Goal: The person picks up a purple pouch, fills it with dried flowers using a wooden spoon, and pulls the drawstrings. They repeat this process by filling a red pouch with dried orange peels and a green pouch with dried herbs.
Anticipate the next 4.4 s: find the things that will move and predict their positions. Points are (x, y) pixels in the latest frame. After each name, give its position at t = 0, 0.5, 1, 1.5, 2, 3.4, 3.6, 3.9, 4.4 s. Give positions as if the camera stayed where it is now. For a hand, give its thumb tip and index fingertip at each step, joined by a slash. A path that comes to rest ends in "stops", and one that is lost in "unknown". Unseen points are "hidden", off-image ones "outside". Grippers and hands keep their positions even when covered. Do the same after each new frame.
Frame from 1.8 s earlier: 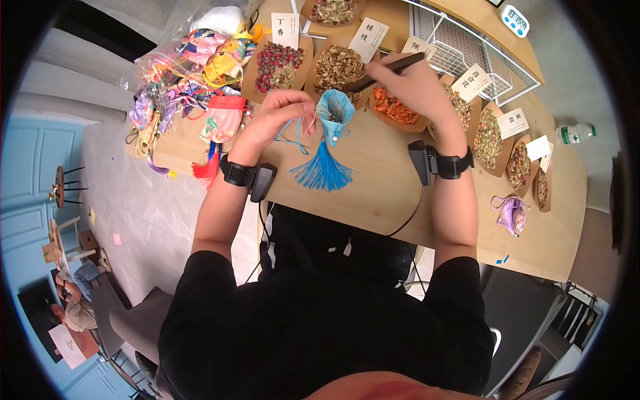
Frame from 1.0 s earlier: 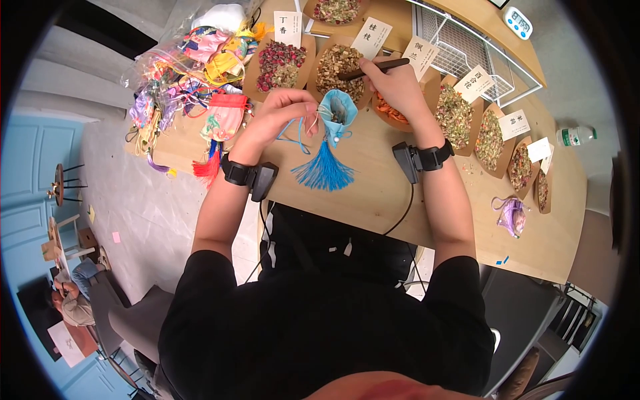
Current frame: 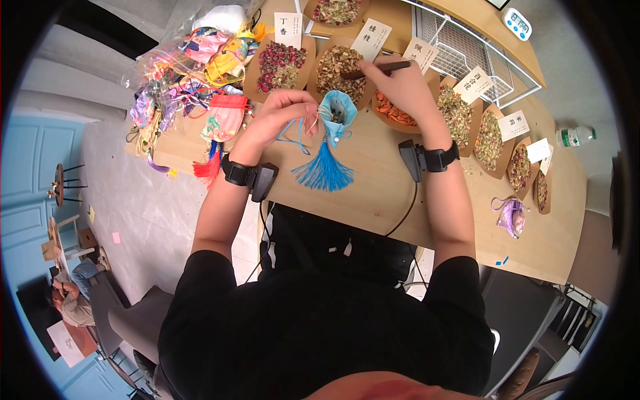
dark wooden spoon: (376, 69) (370, 70) (405, 65) (385, 76) (374, 70) (387, 66) (371, 70) (370, 70) (397, 69)
right hand: (365, 64)/(374, 74) (360, 65)/(365, 76) (389, 55)/(391, 75) (373, 71)/(384, 80) (363, 65)/(372, 83) (373, 59)/(385, 78) (360, 64)/(366, 78) (358, 63)/(367, 81) (385, 55)/(388, 77)

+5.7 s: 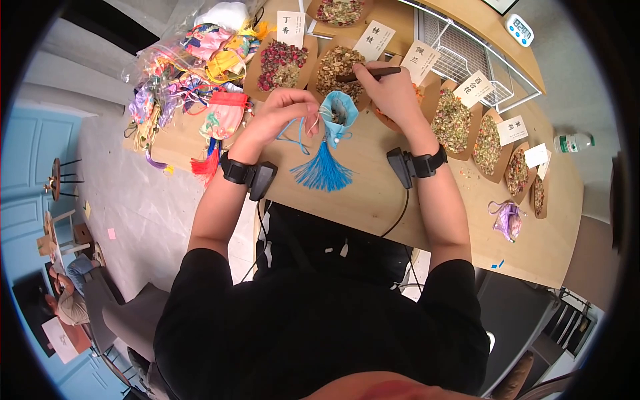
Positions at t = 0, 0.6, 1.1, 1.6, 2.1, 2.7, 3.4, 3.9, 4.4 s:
dark wooden spoon: (369, 73) (401, 65) (391, 64) (377, 71) (411, 63) (404, 67) (384, 68) (379, 67) (394, 60)
right hand: (357, 67)/(364, 79) (387, 55)/(391, 78) (375, 59)/(383, 73) (367, 64)/(370, 81) (398, 49)/(396, 71) (387, 56)/(389, 75) (373, 61)/(383, 82) (367, 61)/(370, 77) (376, 53)/(382, 69)

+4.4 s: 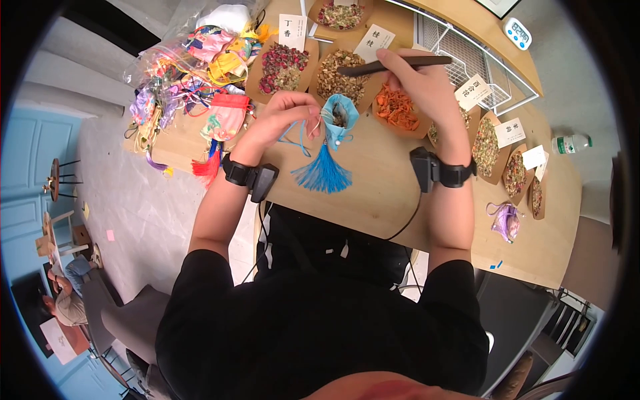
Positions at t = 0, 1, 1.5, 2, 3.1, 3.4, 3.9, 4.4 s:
dark wooden spoon: (395, 64) (371, 74) (397, 65) (395, 70) (398, 74) (382, 70) (378, 73) (398, 70)
right hand: (377, 57)/(383, 73) (360, 66)/(370, 83) (385, 55)/(387, 75) (383, 60)/(392, 81) (387, 58)/(391, 83) (370, 62)/(375, 73) (367, 66)/(371, 83) (382, 61)/(385, 81)

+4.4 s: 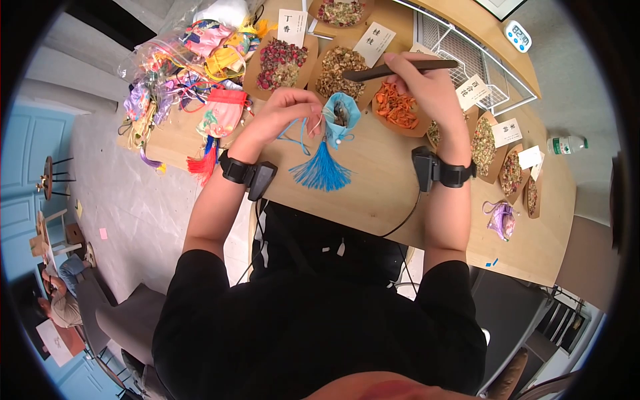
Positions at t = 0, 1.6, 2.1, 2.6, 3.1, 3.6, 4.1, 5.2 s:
dark wooden spoon: (401, 68) (374, 70) (397, 73) (386, 67) (383, 68) (398, 63) (384, 67) (405, 111)
right hand: (385, 59)/(388, 78) (363, 63)/(368, 81) (386, 63)/(389, 84) (372, 59)/(378, 79) (370, 60)/(374, 78) (387, 52)/(389, 73) (371, 62)/(377, 78) (385, 106)/(396, 112)

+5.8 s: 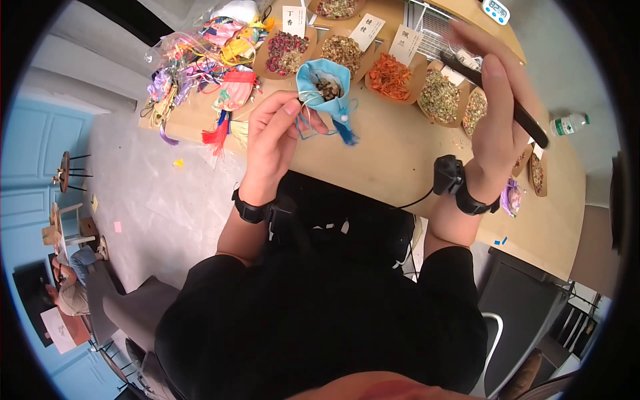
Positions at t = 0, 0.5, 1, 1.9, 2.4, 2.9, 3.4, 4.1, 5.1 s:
blue drawstring pouch with tassel: (325, 90) (332, 102) (350, 141) (341, 137) (443, 163) (501, 177) stops
dark wooden spoon: (496, 97) (397, 165) (402, 156) (431, 158) (509, 173) (526, 165) (441, 89) (438, 103) (406, 122)
red drawstring pouch with tassel: (236, 90) (236, 90) (236, 90) (236, 90) (236, 90) (236, 90) (235, 91) (279, 76) (364, 125)
left hand: (290, 105)/(307, 101) (294, 152)/(310, 139) (289, 157)/(286, 143) (264, 136)/(270, 140) (284, 131)/(296, 134) (251, 134)/(256, 131) (232, 104)/(223, 101) (250, 78)/(248, 75) (348, 110)/(347, 105)
right hand: (467, 58)/(452, 47) (348, 149)/(353, 133) (363, 142)/(366, 136) (426, 158)/(424, 145) (496, 163)/(495, 162) (533, 156)/(521, 147) (442, 69)/(425, 65) (418, 87)/(412, 91) (384, 124)/(386, 124)

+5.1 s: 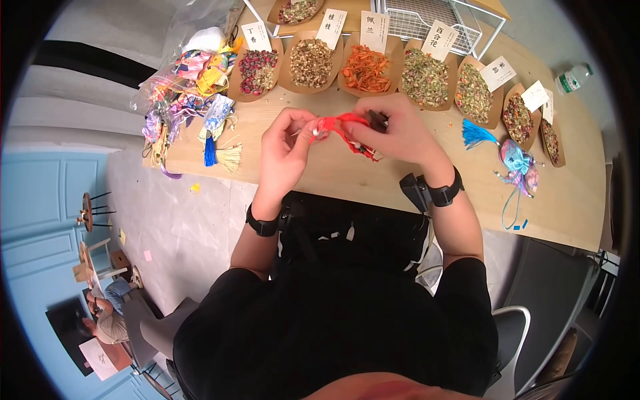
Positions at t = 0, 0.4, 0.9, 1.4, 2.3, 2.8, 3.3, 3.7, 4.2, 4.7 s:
dark wooden spoon: (376, 121) (382, 104) (374, 108) (371, 112) (369, 119) (367, 118) (418, 90) (394, 66) (411, 59) (384, 64)
red drawstring pouch with tassel: (342, 130) (347, 111) (342, 109) (340, 114) (332, 119) (331, 123) (323, 112) (338, 107) stops
left hand: (312, 122)/(311, 117) (355, 138)/(346, 126) (358, 148)/(349, 133) (332, 135)/(335, 132) (314, 124)/(314, 117) (312, 126)/(313, 119) (302, 101)/(304, 97) (321, 86)/(323, 86) (325, 88)/(329, 88) (329, 90)/(331, 93)
right hand: (351, 129)/(355, 128) (349, 112)/(355, 118) (342, 115)/(363, 123) (341, 120)/(364, 125) (353, 127)/(369, 129) (353, 126)/(368, 127) (418, 56)/(397, 76) (389, 60)/(387, 64) (406, 48)/(404, 57) (378, 58)/(378, 60)

